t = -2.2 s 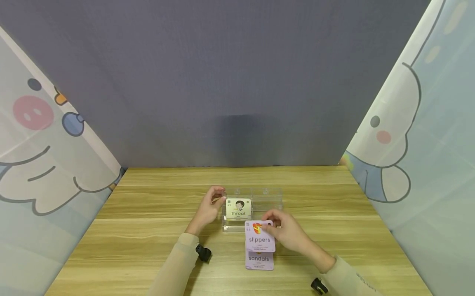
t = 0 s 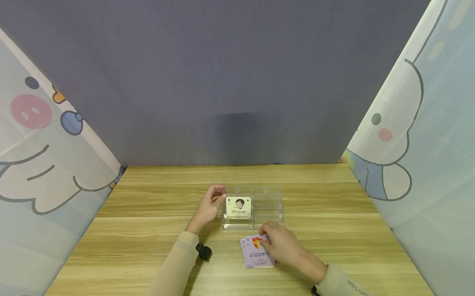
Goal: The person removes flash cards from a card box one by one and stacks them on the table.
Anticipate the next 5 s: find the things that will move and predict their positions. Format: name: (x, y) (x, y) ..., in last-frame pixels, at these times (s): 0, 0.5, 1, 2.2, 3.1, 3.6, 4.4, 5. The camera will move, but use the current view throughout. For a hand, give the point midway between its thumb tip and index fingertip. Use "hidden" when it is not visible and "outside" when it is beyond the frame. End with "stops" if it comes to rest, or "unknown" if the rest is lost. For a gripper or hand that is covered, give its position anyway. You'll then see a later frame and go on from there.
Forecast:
right hand: (260, 245) (260, 247) (261, 248) (262, 248) (257, 225) (254, 213) (247, 204) (245, 204)

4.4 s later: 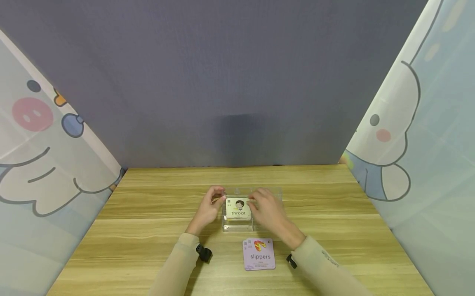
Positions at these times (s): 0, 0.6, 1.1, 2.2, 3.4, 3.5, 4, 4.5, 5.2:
yellow throat flash card: (238, 209) (238, 209) (238, 209) (238, 208) (243, 203) (244, 203) (248, 205) (252, 205) (255, 208)
right hand: (247, 205) (244, 205) (243, 206) (244, 205) (247, 198) (247, 197) (251, 196) (257, 197) (261, 200)

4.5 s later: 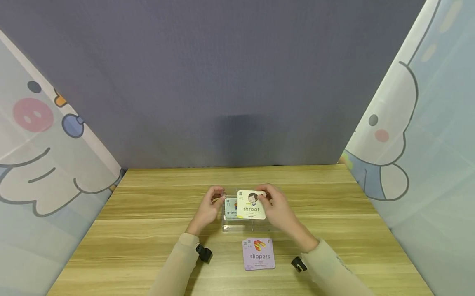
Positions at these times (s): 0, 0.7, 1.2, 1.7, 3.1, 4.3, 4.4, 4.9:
yellow throat flash card: (252, 205) (255, 208) (256, 213) (258, 219) (259, 237) (258, 249) stops
right hand: (257, 197) (260, 200) (263, 206) (263, 212) (263, 230) (262, 242) stops

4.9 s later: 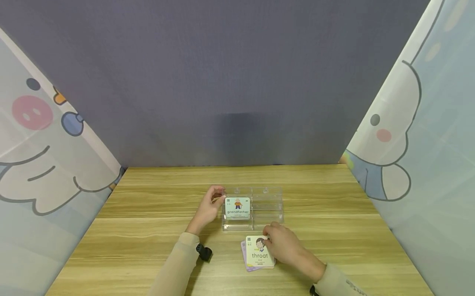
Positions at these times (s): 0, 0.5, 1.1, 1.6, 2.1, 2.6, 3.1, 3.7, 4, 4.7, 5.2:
right hand: (263, 245) (264, 247) (265, 249) (260, 237) (256, 224) (252, 211) (246, 206) (242, 205) stops

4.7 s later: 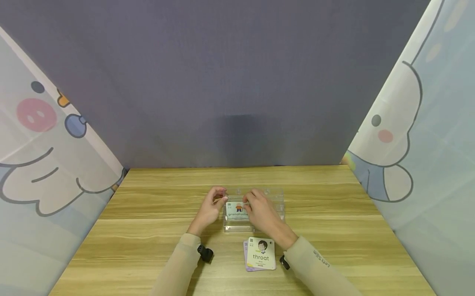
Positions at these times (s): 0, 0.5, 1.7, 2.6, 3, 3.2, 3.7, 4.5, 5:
light blue grandfather flash card: (238, 210) (239, 209) (242, 202) (249, 206) (254, 208) (255, 208) (260, 211) (260, 221) (260, 229)
right hand: (243, 209) (243, 208) (247, 198) (253, 197) (258, 198) (260, 199) (264, 202) (264, 213) (264, 220)

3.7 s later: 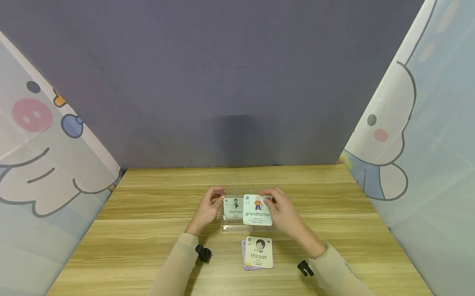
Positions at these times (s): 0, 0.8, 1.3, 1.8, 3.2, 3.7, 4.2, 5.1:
light blue grandfather flash card: (258, 210) (258, 220) (258, 228) (259, 238) (257, 250) (257, 254) stops
right hand: (262, 201) (262, 212) (262, 219) (262, 229) (259, 241) (261, 247) (261, 247) (255, 234)

